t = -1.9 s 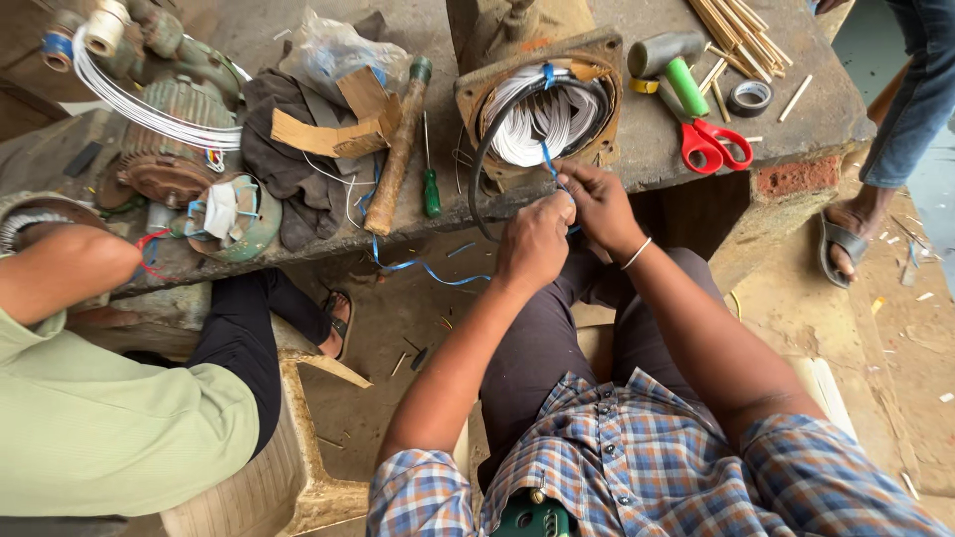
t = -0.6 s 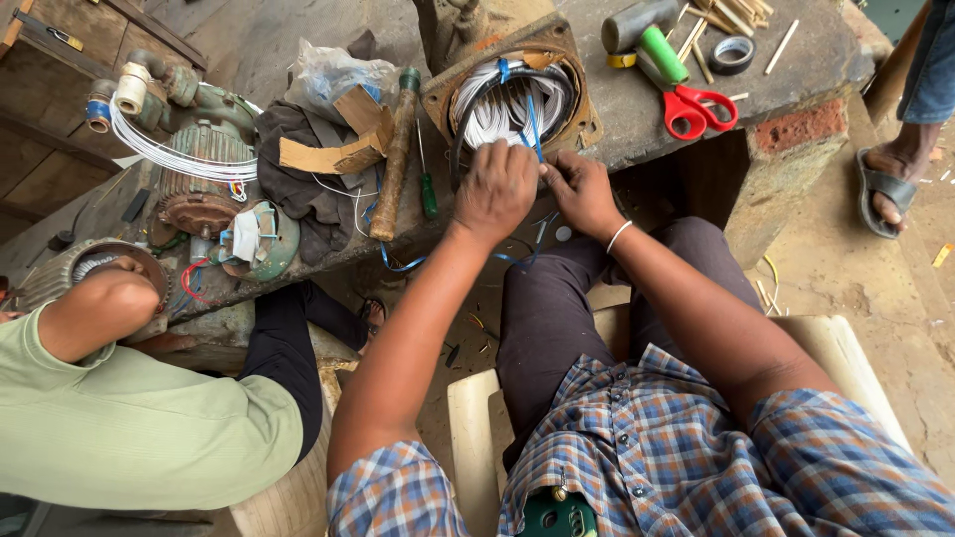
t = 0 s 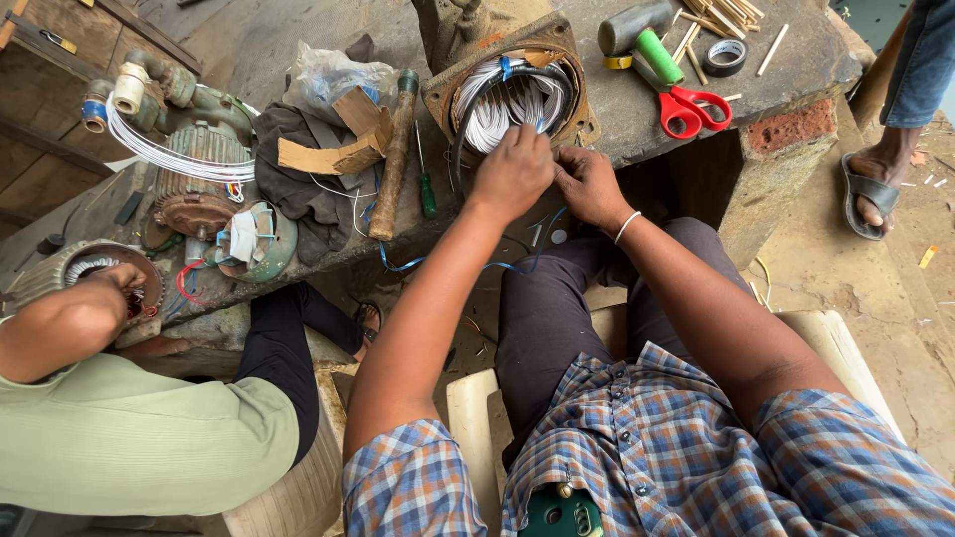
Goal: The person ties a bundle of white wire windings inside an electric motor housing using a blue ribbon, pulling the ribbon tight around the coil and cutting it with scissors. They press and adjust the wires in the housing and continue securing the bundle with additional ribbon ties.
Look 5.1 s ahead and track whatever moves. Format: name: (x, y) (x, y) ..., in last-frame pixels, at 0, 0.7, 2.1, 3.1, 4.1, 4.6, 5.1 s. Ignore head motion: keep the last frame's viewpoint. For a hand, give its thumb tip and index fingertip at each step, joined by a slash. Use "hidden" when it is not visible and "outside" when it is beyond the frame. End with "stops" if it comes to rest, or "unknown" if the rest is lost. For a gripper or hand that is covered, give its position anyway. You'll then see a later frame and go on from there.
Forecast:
blue ribbon: (500, 265) (426, 251) (504, 254) (483, 258) (483, 258) (431, 281) (504, 293)
left hand: (533, 160)/(531, 154) (525, 163)/(522, 153) (534, 197)/(540, 203) (449, 146)/(431, 136) (489, 122)/(427, 112) (518, 200)/(520, 167) (525, 201)/(520, 195)
right hand: (548, 165)/(549, 164) (540, 171)/(543, 168) (540, 172)/(550, 172) (605, 118)/(611, 100) (552, 119)/(581, 94) (560, 198)/(573, 190) (550, 199)/(561, 208)

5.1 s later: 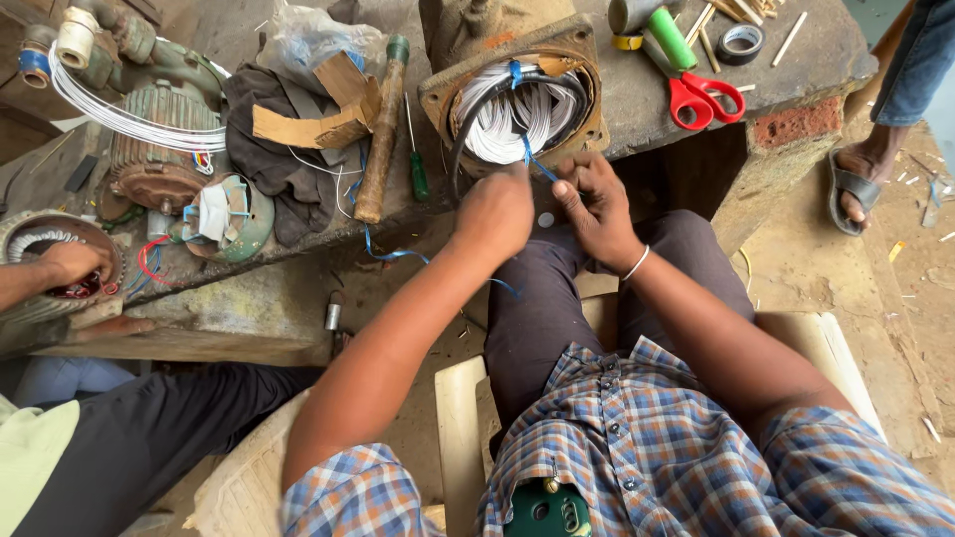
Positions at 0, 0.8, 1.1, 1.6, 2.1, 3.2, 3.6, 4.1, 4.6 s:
blue ribbon: (507, 286) (464, 236) (463, 244) (462, 266) (518, 270) (532, 281) (528, 268) (460, 271) (467, 254)
left hand: (524, 187)/(519, 180) (522, 170)/(534, 171) (520, 158)/(525, 174) (540, 191)/(552, 168) (548, 170)/(557, 163) (519, 185)/(514, 186) (565, 214)/(556, 199) (565, 197)/(564, 188) (535, 173)/(553, 193)
right hand: (555, 187)/(565, 197) (536, 200)/(542, 212) (543, 201)/(538, 200) (574, 181)/(583, 184) (569, 175)/(575, 179) (557, 170)/(553, 176) (541, 124)/(557, 144) (555, 158)/(560, 169) (555, 202)/(556, 212)

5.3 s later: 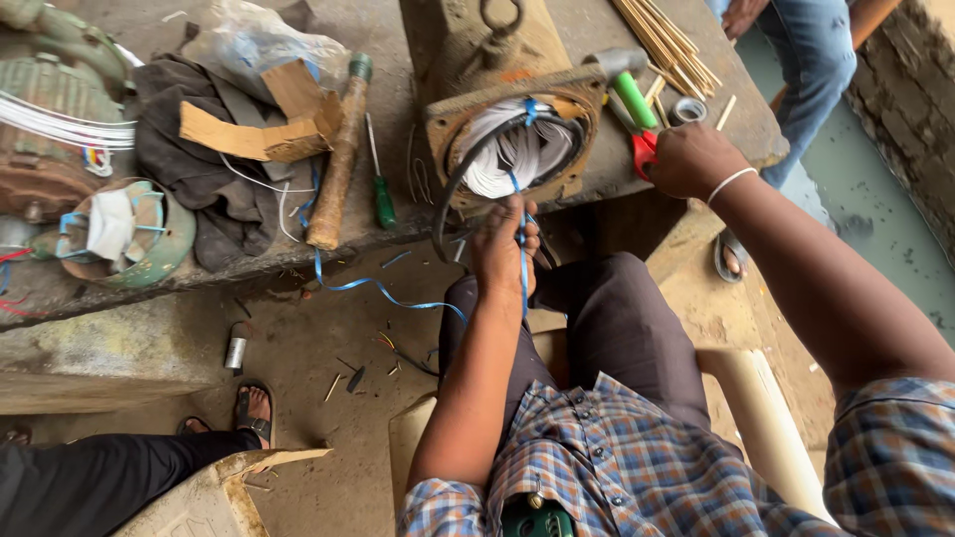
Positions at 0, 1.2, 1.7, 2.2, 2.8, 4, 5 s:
blue ribbon: (448, 307) (438, 315) (439, 331) (442, 325) (453, 361) (444, 330) (420, 290)
red-handled scissors: (642, 146) (605, 196) (698, 209) (623, 147) stops
small white wire loop: (421, 179) (421, 179) (421, 179) (421, 179) (421, 179) (421, 179) (401, 257)
left hand: (513, 197)/(520, 201) (538, 220)/(541, 221) (567, 256)/(567, 257) (607, 300)/(604, 298) (565, 258)/(554, 239) (557, 312)/(566, 306) (401, 169)/(393, 160)
right hand: (649, 166)/(667, 163) (626, 214)/(613, 199) (727, 211)/(732, 214) (634, 154)/(639, 145) (594, 291)/(589, 302) (561, 321)/(556, 329) (575, 348)/(568, 334)

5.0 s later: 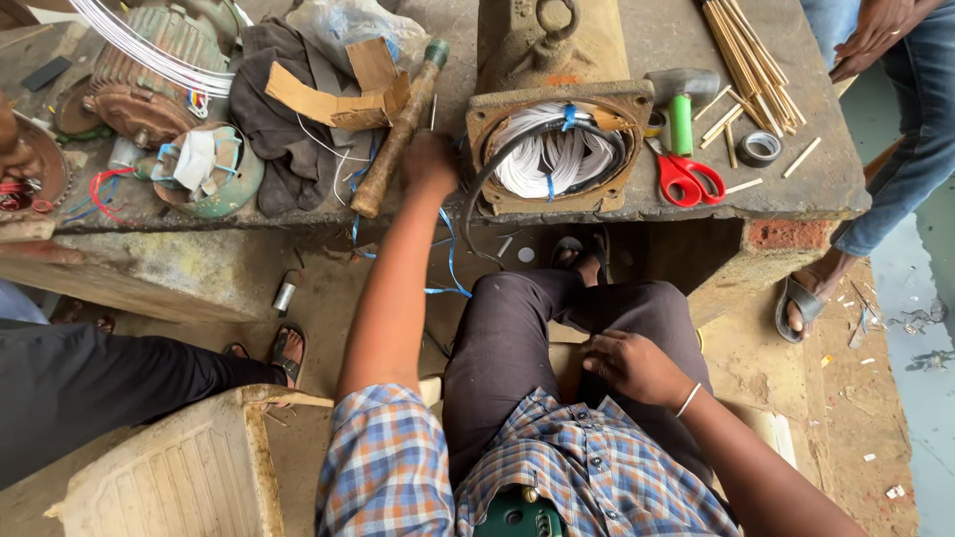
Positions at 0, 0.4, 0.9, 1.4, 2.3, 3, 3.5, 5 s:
blue ribbon: (452, 276) (434, 310) (476, 282) (462, 279) (444, 290) (453, 287) (454, 285) (440, 291)
small white wire loop: (431, 239) (420, 266) (534, 333) (638, 218) (617, 187) (615, 182) (614, 196) (629, 215)
left hand: (458, 156)/(452, 147) (401, 258)/(395, 257) (530, 320)/(526, 324) (514, 317)/(506, 302) (563, 200)/(567, 167) (596, 181)/(592, 155) (592, 168)/(598, 142) (583, 215)/(581, 205)
right hand: (588, 366)/(584, 351) (594, 350)/(589, 337) (550, 352)/(549, 342) (669, 254)/(664, 247) (619, 196)/(623, 190) (620, 197)/(619, 187) (626, 216)/(628, 210) (647, 238)/(650, 266)

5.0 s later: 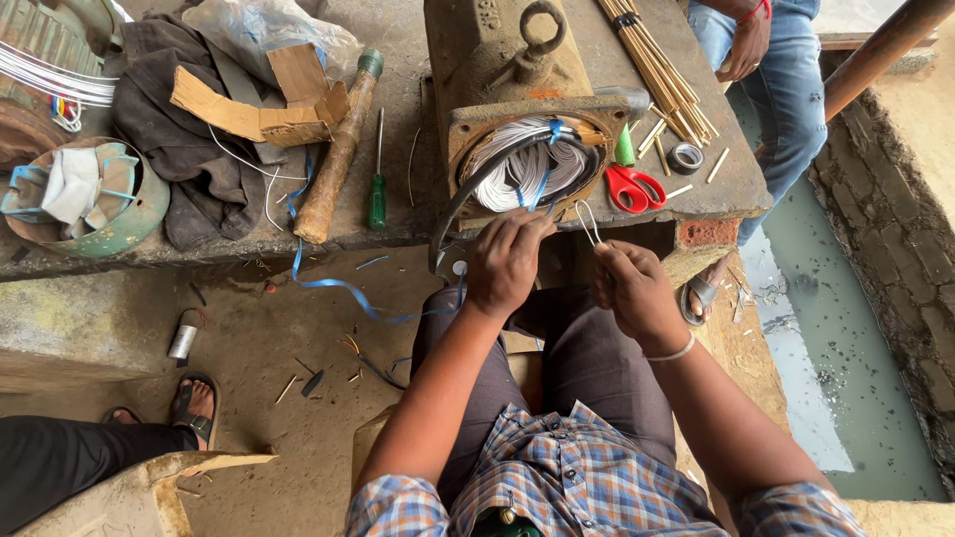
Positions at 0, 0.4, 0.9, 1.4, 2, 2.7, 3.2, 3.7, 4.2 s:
blue ribbon: (406, 316) (408, 299) (413, 251) (406, 247) (411, 243) (421, 240) (423, 236) (421, 238) (410, 243)
small white wire loop: (588, 224) (576, 206) (571, 193) hidden hidden (567, 197) (574, 197) (628, 243) (659, 154)
left hand: (547, 227)/(546, 217) (544, 228)/(541, 218) (554, 198)/(548, 186) (540, 189)/(539, 164) (544, 185)/(540, 160) (562, 184)/(554, 171) (554, 168)/(553, 165) (558, 171)/(553, 172) (547, 212)/(542, 165)
right hand: (603, 245)/(609, 271) (582, 218)/(584, 245) (576, 196)/(572, 219) (575, 198)/(570, 219) (574, 195)/(571, 221) (573, 196)/(574, 220) (575, 206)/(580, 231) (642, 265)/(647, 289) (649, 173)/(681, 185)

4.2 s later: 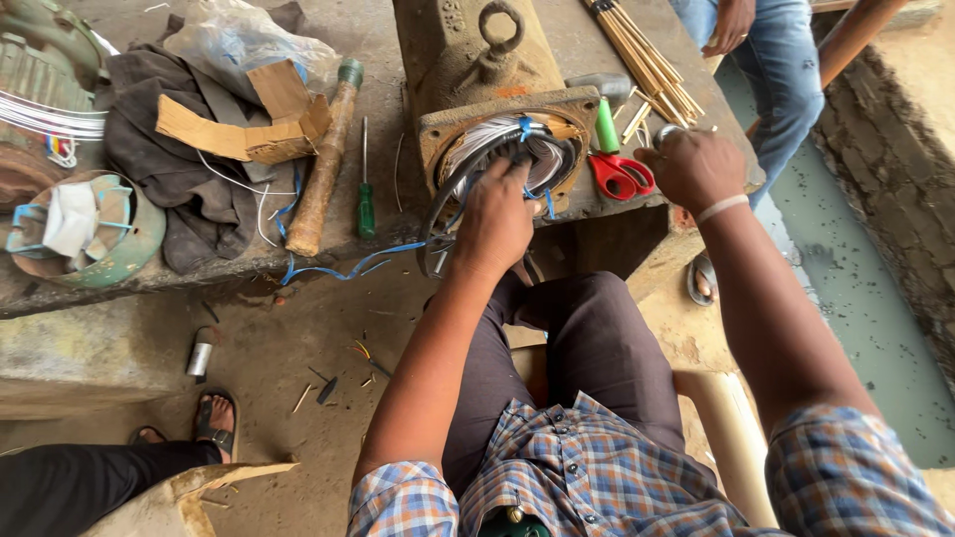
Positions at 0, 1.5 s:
blue ribbon: (400, 248) (468, 275)
left hand: (533, 205)/(525, 159) (568, 258)/(561, 257)
right hand: (637, 156)/(671, 166) (588, 197)/(586, 211)

